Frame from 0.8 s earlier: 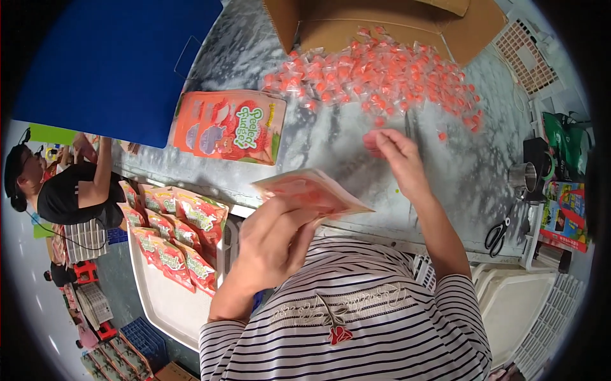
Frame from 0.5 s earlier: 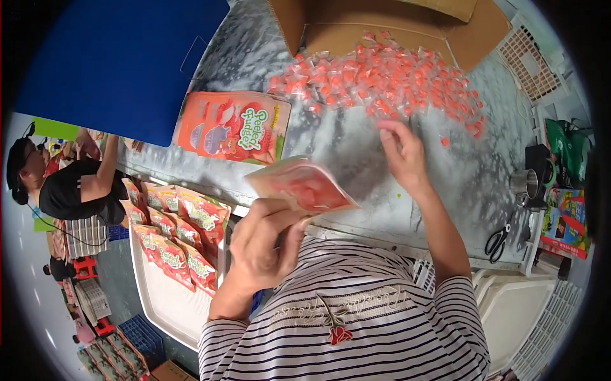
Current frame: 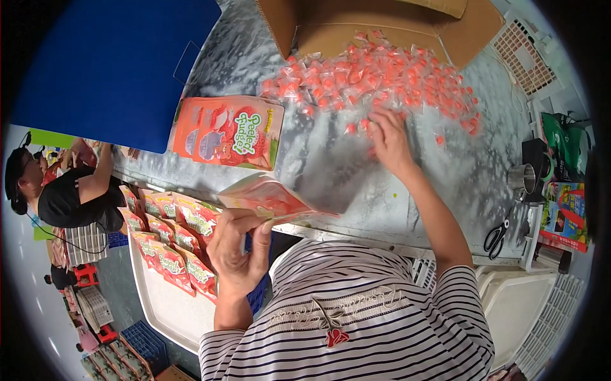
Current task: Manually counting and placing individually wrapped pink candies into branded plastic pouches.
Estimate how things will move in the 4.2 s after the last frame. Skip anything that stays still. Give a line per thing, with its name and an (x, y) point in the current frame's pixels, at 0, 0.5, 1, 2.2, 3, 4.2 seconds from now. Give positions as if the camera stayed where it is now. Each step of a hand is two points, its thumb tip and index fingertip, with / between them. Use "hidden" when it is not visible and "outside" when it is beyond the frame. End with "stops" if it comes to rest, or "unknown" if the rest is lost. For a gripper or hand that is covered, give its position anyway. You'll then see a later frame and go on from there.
pink Peeled Fudge pouch: (269, 198) (268, 196) (273, 197) (314, 185) (353, 213) (349, 230)
handful of wrapped pink candies: (365, 131) (367, 146) (357, 153) (341, 179) hidden hidden
left hand: (269, 221)/(262, 220) (263, 215)/(255, 218) (269, 215)/(260, 218) (317, 208)/(319, 197) (332, 227)/(339, 195) (333, 230)/(342, 206)
right hand: (373, 124)/(372, 113) (397, 135)/(393, 127) (345, 172)/(341, 135) (342, 198)/(336, 177) (377, 245)/(368, 219) (358, 251)/(363, 238)

